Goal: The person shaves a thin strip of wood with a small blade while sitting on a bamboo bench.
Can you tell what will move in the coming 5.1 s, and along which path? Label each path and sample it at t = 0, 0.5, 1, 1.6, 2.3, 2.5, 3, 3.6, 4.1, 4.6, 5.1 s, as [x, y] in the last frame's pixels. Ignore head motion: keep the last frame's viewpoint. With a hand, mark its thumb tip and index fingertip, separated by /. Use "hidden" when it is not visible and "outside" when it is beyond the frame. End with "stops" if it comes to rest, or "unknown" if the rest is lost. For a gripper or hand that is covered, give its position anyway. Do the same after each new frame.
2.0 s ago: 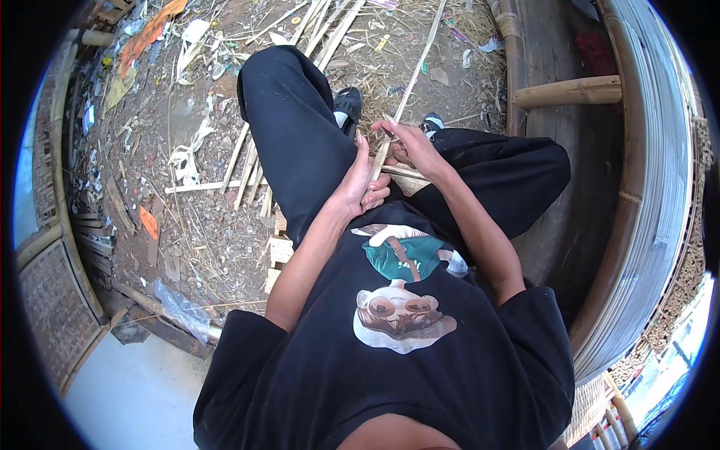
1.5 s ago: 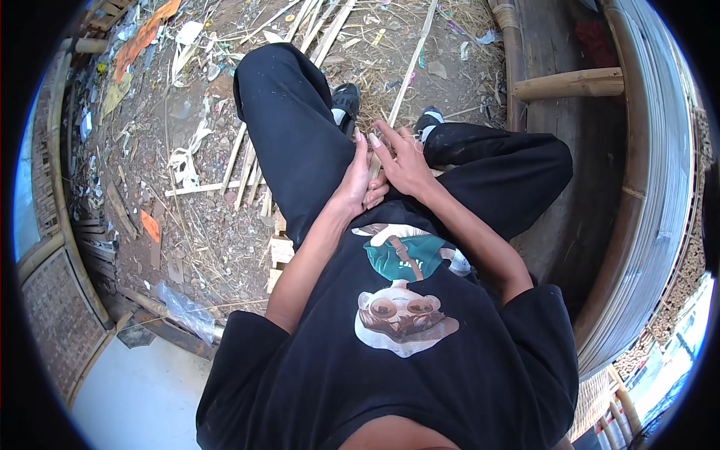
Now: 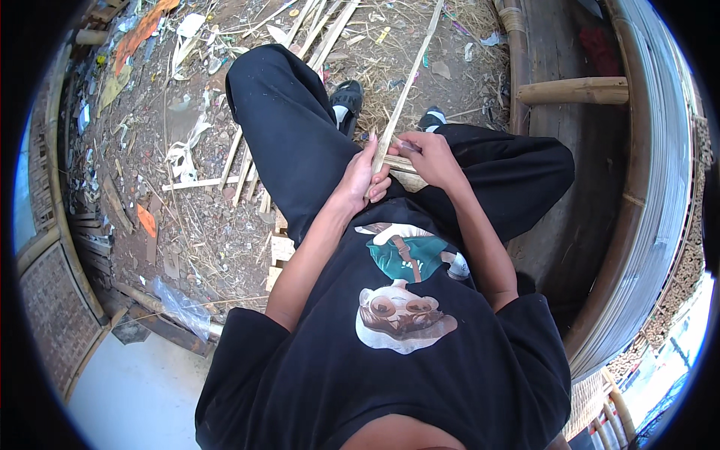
small metal blade: [407, 145] [407, 143] [412, 120] [448, 99] [431, 58] [425, 63] [402, 82] [413, 68] [416, 73] [427, 79] [425, 72]
left hand: [373, 134]/[399, 152] [372, 134]/[389, 155] [370, 133]/[389, 155] [370, 134]/[389, 155] [376, 136]/[391, 155] [379, 140]/[393, 157] [380, 140]/[392, 156] [382, 143]/[389, 160] [382, 145]/[389, 164] stops
right hand: [405, 147]/[400, 140] [409, 142]/[407, 136] [405, 118]/[418, 99] [449, 90]/[455, 87] [432, 62]/[434, 59] [429, 65]/[431, 61] [417, 86]/[413, 82] [420, 68]/[419, 70] [419, 76]/[418, 84] [433, 79]/[434, 86] [432, 69]/[433, 69]

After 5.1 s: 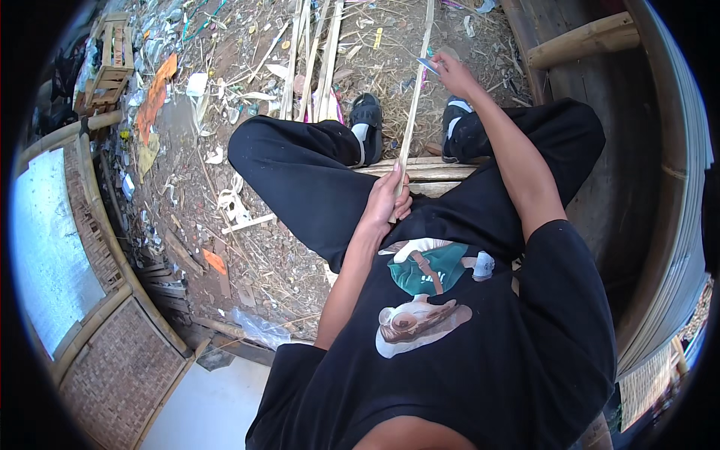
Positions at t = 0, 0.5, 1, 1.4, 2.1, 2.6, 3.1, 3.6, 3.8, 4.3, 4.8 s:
small metal blade: [428, 65] [422, 65] [416, 74] [422, 69] [417, 74] [417, 69] [419, 75] [419, 76] [407, 84] [418, 67] [409, 73]
right hand: [433, 61]/[434, 59] [429, 63]/[417, 55] [423, 73]/[411, 67] [424, 66]/[412, 60] [424, 76]/[412, 68] [425, 67]/[424, 73] [421, 75]/[422, 86] [423, 74]/[425, 81] [414, 79]/[420, 89] [419, 68]/[413, 65] [416, 72]/[405, 66]

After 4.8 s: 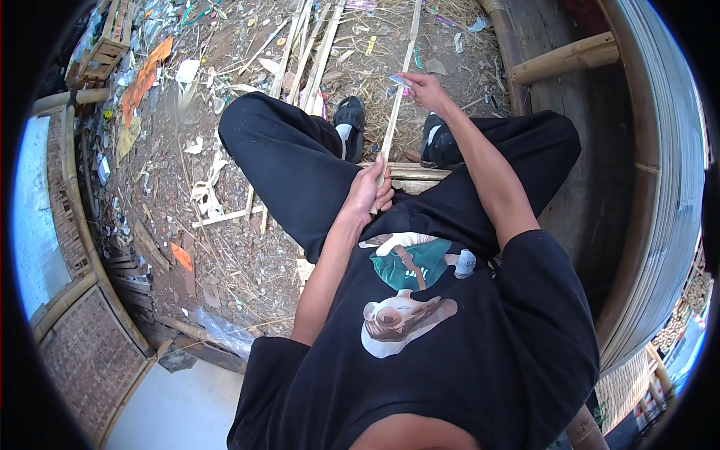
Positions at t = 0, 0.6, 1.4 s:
small metal blade: [399, 80] [412, 72] [409, 77]
right hand: [406, 80]/[396, 73] [415, 70]/[417, 78] [412, 78]/[415, 90]

